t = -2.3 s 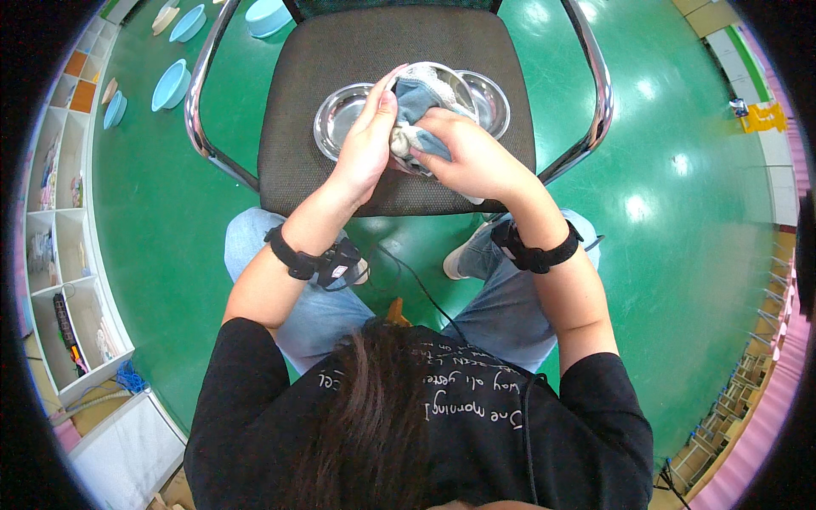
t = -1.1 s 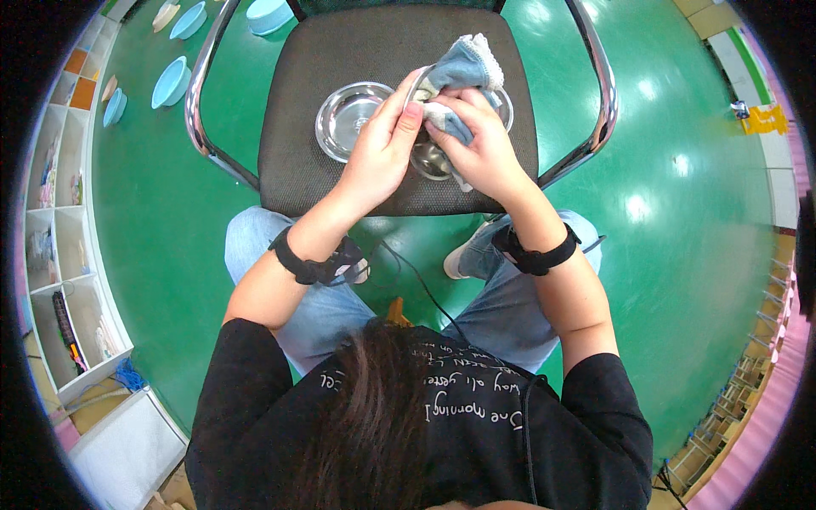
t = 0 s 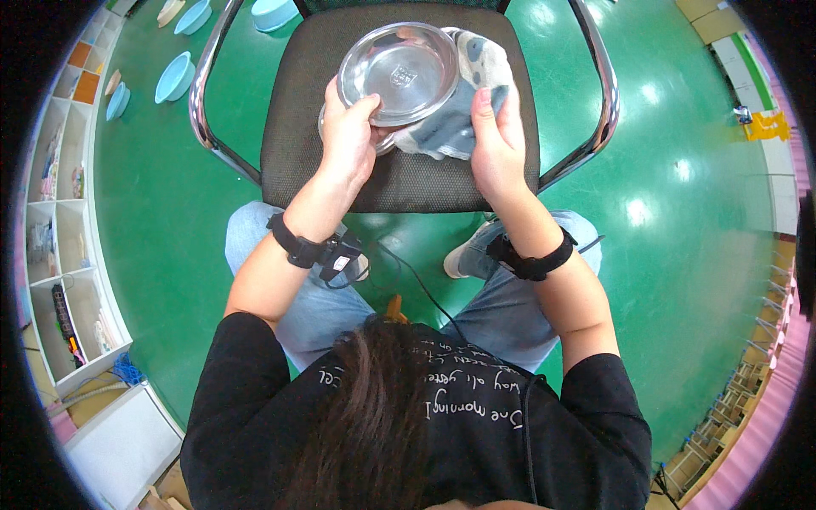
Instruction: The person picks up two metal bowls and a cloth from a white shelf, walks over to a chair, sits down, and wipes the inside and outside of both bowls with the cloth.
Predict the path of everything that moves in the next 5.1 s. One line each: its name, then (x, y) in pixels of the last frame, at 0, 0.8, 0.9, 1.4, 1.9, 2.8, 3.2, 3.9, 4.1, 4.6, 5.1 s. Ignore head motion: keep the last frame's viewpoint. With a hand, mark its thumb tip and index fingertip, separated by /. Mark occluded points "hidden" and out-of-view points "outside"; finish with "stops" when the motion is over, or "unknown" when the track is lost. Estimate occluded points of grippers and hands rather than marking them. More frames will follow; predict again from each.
blue and white patterned cloth: (462, 102) (499, 143) (495, 134) (459, 194) (461, 163) (540, 83) (538, 82) (531, 84) (533, 85) (531, 87) (527, 90)
shallow steel bowl: (398, 74) (443, 90) (434, 94) (439, 104) (414, 84) (459, 100) (465, 106) stops
shallow steel bowl: (326, 124) (326, 124) (326, 124) (326, 124) (326, 124) (326, 124) (326, 124) (326, 124) (326, 124) (326, 124) (363, 110)
left hand: (383, 96)/(366, 66) (420, 102)/(401, 71) (420, 104)/(403, 80) (418, 99)/(382, 69) (392, 81)/(373, 63) (425, 96)/(410, 89) (433, 101)/(417, 95) (432, 128)/(429, 103) (425, 116)/(422, 94) (397, 147)/(383, 141) (391, 127)/(382, 122)
right hand: (486, 87)/(491, 58) (528, 80)/(485, 61) (507, 80)/(464, 71) (474, 99)/(436, 98) (473, 95)/(444, 99) (606, 72)/(577, 45) (600, 74)/(572, 47) (594, 74)/(560, 46) (596, 74)/(562, 46) (587, 73)/(555, 49) (581, 74)/(550, 50)

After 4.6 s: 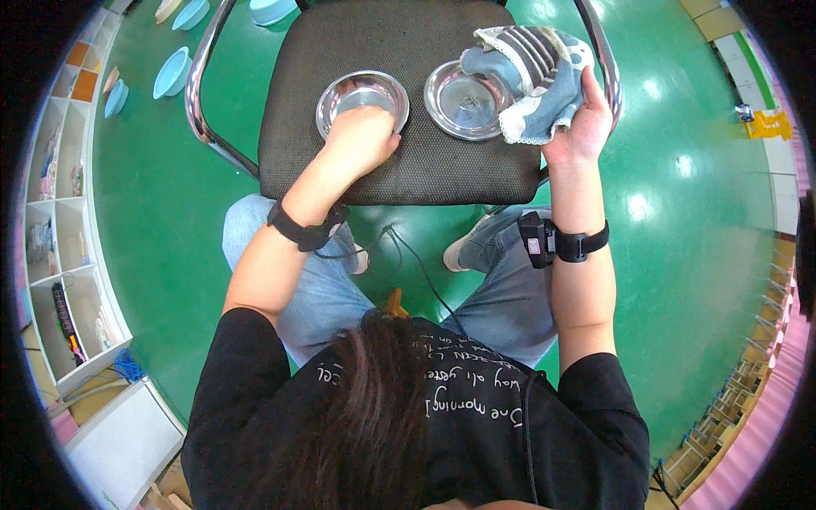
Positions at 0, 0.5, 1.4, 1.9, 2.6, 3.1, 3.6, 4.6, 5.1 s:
blue and white patterned cloth: (533, 79) (529, 82) (433, 66) (479, 84) (483, 167) (461, 149) (473, 114) (489, 138) (512, 129)
shallow steel bowl: (362, 103) (361, 100) (399, 107) (449, 98) (476, 89) (463, 70) (415, 77) (449, 61) (454, 78)
left hand: (396, 140)/(382, 134) (390, 119)/(380, 114) (409, 94)/(418, 82) (450, 146)/(451, 122) (445, 161)/(483, 140) (420, 126)/(453, 116) (418, 131)/(437, 102) (416, 124)/(456, 104) (419, 127)/(445, 102)
right hand: (590, 65)/(557, 41) (584, 66)/(552, 42) (415, 136)/(427, 78) (499, 73)/(467, 68) (508, 82)/(468, 71) (498, 82)/(468, 72) (506, 71)/(473, 68) (518, 66)/(469, 58) (520, 70)/(495, 58)

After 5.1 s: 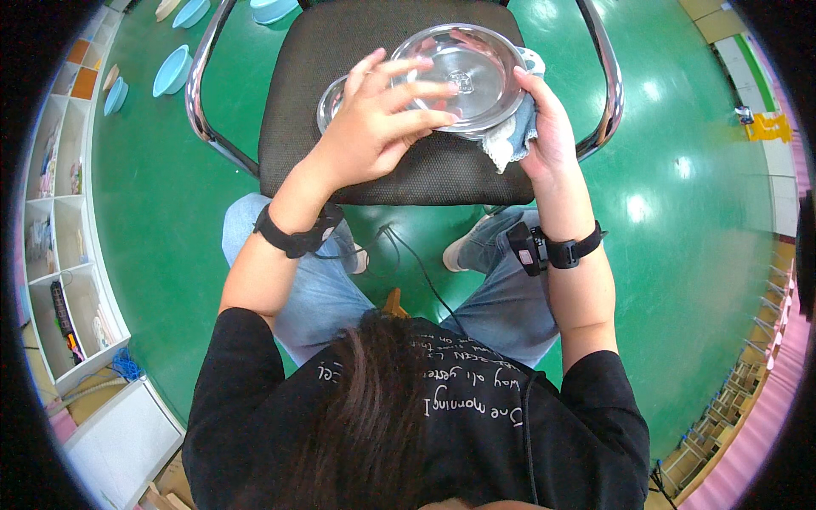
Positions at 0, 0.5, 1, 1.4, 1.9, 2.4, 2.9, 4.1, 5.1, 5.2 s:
blue and white patterned cloth: (514, 130) (510, 121) (470, 80) (455, 88) (407, 103) (434, 95) (432, 86) (539, 88) stops
shallow steel bowl: (456, 79) (439, 77) (427, 97) (427, 104) (416, 92) (413, 98) (431, 135) (445, 99) (467, 100) (467, 100)
left hand: (421, 127)/(447, 102) (378, 67)/(402, 54) (392, 75)/(405, 61) (422, 100)/(416, 62) (364, 64)/(389, 49) (365, 63)/(392, 59) (399, 79)/(419, 79) (403, 87)/(405, 80) (439, 115)/(432, 101) (437, 117)/(429, 101)
right hand: (522, 71)/(497, 59) (504, 77)/(500, 67) (455, 106)/(464, 81) (430, 129)/(430, 84) (412, 156)/(405, 121) (445, 131)/(452, 110) (444, 130)/(435, 104) (577, 76)/(571, 59) stops

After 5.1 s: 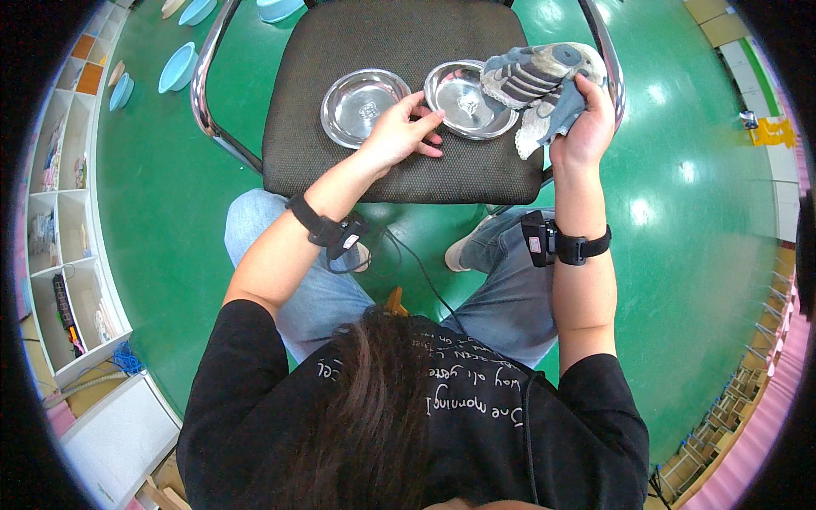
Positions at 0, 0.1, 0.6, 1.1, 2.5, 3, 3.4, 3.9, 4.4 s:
blue and white patterned cloth: (542, 87) (542, 86) (541, 88) (542, 88) (527, 86) (435, 78) (439, 77) (461, 82) (495, 94)
shallow steel bowl: (363, 107) (363, 107) (363, 107) (363, 107) (363, 56) (398, 61) (400, 57) (413, 82) (450, 123)
left hand: (442, 114)/(436, 100) (440, 116)/(433, 100) (437, 141)/(435, 100) (403, 127)/(399, 71) (343, 48)/(354, 34) (375, 63)/(433, 73) (385, 70)/(425, 66) (438, 129)/(425, 60) (451, 195)/(479, 113)
right hand: (581, 77)/(577, 58) (581, 77)/(577, 58) (578, 77)/(573, 60) (580, 78)/(575, 61) (552, 78)/(552, 56) (407, 161)/(402, 102) (411, 156)/(411, 98) (449, 131)/(449, 72) (516, 86)/(477, 68)

